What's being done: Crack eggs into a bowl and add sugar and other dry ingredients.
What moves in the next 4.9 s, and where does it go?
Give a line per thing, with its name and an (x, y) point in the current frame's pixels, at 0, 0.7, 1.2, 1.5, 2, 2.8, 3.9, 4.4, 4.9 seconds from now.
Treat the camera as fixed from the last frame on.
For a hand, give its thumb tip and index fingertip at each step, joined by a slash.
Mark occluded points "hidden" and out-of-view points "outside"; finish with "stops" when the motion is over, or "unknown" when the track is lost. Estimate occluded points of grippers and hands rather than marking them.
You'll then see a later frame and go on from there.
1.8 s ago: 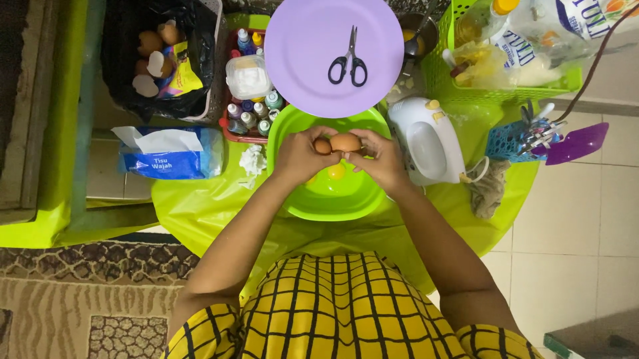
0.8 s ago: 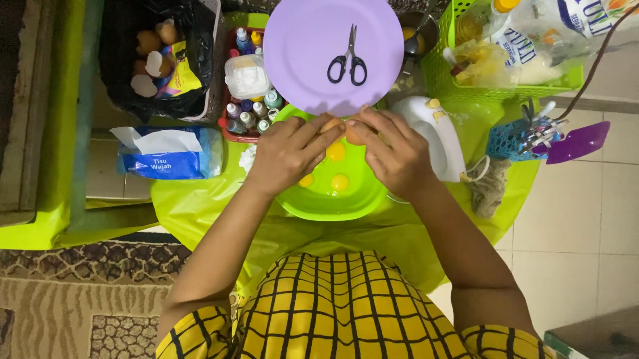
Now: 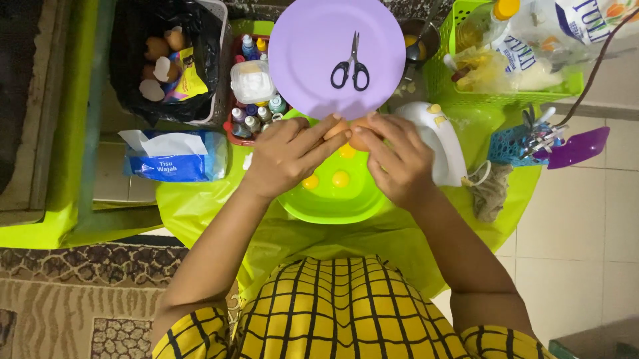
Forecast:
brown egg: (348, 132) (335, 146) (239, 86) (169, 67) stops
brown egg: (302, 145) (304, 152) (244, 128) (205, 109) (346, 187) (443, 132) (445, 135) (358, 157) (337, 155)
left hand: (326, 140)/(344, 130) (324, 159)/(322, 138) (232, 97)/(243, 106) (186, 82)/(196, 80) (351, 201)/(348, 159) (339, 176)/(342, 153) (323, 167)/(325, 149) (345, 160)/(342, 126) (336, 168)/(331, 147)
right hand: (372, 138)/(354, 128) (345, 149)/(346, 132) (405, 135)/(404, 111) (511, 96)/(517, 77) (353, 198)/(340, 173) (432, 145)/(448, 117) (436, 145)/(444, 121) (364, 152)/(354, 150) (340, 170)/(339, 144)

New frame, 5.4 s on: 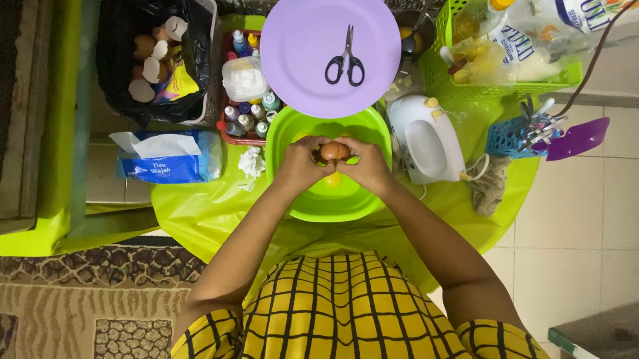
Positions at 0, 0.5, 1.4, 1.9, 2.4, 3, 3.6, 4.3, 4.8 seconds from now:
brown egg: (333, 152) (333, 145) (328, 144) (325, 143) (345, 135) (336, 134) (268, 108) (153, 70) (153, 70)
left hand: (332, 163)/(326, 143) (322, 154)/(337, 134) (337, 144)/(348, 140) (315, 151)/(327, 134) (317, 149)/(321, 119) (322, 151)/(319, 114) (267, 120)/(258, 99) (274, 108)/(272, 97) (295, 108)/(287, 103)
right hand: (340, 165)/(336, 139) (372, 148)/(347, 134) (378, 136)/(358, 133) (373, 150)/(364, 135) (367, 150)/(371, 113) (358, 145)/(356, 123) (351, 133)/(346, 120) (386, 103)/(386, 105) (382, 102)/(384, 108)

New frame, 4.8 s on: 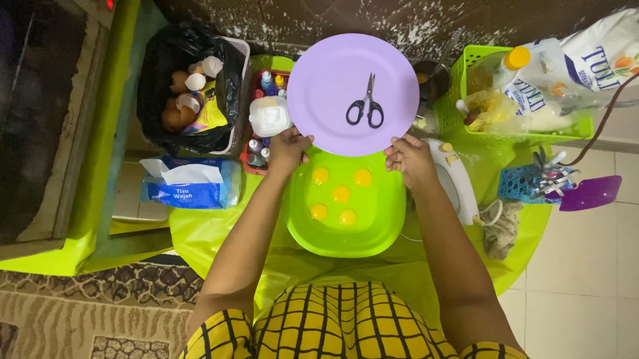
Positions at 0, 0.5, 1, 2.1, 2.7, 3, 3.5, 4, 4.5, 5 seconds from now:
purple plate with scissors: (352, 95) (282, 79) (224, 85) (221, 78) stops
clear plastic bag of sugar: (550, 117) (550, 117) (550, 117) (550, 117) (550, 117) (550, 117) (555, 102) (606, 60) (350, 169) (329, 167)
metal spoon: hidden hidden hidden hidden hidden hidden hidden hidden (412, 135) (366, 166)
left hand: (312, 139)/(305, 134) (246, 139)/(238, 134) (197, 145)/(194, 142) (309, 144)/(306, 119) (313, 147)/(309, 119) (319, 146)/(319, 118) (318, 153)/(321, 126) (343, 157)/(344, 140) (310, 151)/(351, 158) (296, 156)/(314, 155)
right hand: (394, 137)/(395, 142) (338, 117)/(338, 113) (278, 106)/(278, 107) (520, 121)/(520, 104) (571, 108)/(590, 110) (590, 101)/(605, 106) (616, 93)/(620, 89) outside (396, 148)/(402, 146) (408, 167)/(395, 152)

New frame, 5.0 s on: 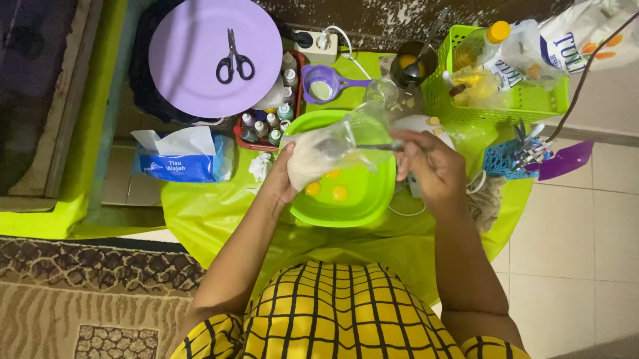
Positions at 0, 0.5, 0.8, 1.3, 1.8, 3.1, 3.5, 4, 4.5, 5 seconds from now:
clear plastic bag of sugar: (324, 152) (329, 148) (331, 139) (327, 116) (328, 116) (320, 117) (328, 124) (328, 129) stops
metal spoon: (364, 148) (371, 152) (383, 134) (391, 91) (410, 79) (443, 81) (379, 114) (392, 99) (404, 92) (419, 85)
left hand: (291, 140)/(310, 140) (297, 126)/(318, 132) (296, 115)/(319, 127) (294, 104)/(321, 118) (297, 111)/(322, 113) (284, 109)/(305, 118) (297, 108)/(313, 119) (301, 113)/(323, 126) (304, 119)/(327, 132) (302, 119)/(327, 131)
right hand: (406, 149)/(393, 134) (410, 152)/(396, 145) (431, 125)/(415, 124) (443, 80)/(429, 80) (464, 70)/(453, 68) (494, 104)/(478, 91) (399, 111)/(389, 109) (440, 87)/(427, 89) (454, 81)/(441, 83) (474, 77)/(462, 76)

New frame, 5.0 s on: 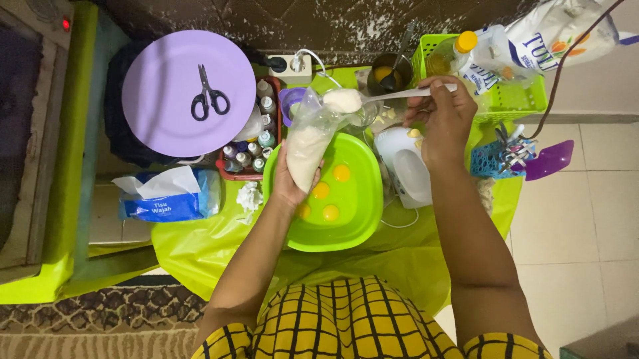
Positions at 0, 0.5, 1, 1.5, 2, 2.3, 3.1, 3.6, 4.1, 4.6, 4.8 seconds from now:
metal spoon: (387, 96) (404, 102) (409, 95) (353, 134) (348, 142) (357, 133) (371, 117) (378, 115) (403, 103) (404, 104) (365, 130)
right hand: (438, 83)/(426, 83) (446, 98)/(437, 95) (461, 109)/(447, 99) (372, 132)/(361, 129) (369, 135)/(360, 135) (398, 115)/(387, 120) (414, 103)/(403, 106) (423, 101)/(412, 104) (449, 95)/(441, 95) (454, 115)/(437, 105) (384, 133)/(374, 129)

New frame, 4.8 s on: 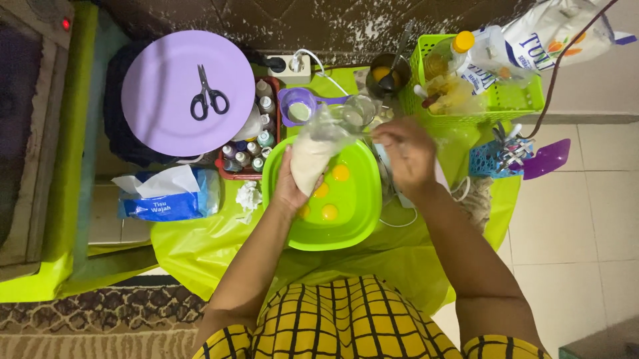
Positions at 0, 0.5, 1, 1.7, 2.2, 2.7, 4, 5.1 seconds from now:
clear plastic bag of sugar: (316, 152) (317, 150) (319, 151) (312, 149) (304, 148) (322, 152) (313, 150) (306, 150)
metal spoon: (364, 130) (358, 132) (367, 120) (400, 98) (379, 119) (354, 144) (378, 110) (390, 119)
right hand: (384, 132)/(374, 129) (400, 116)/(390, 119) (412, 104)/(401, 107) (453, 87)/(442, 87) (387, 113)/(378, 110) (369, 133)/(360, 133) (426, 96)/(414, 98) (401, 113)/(395, 111)

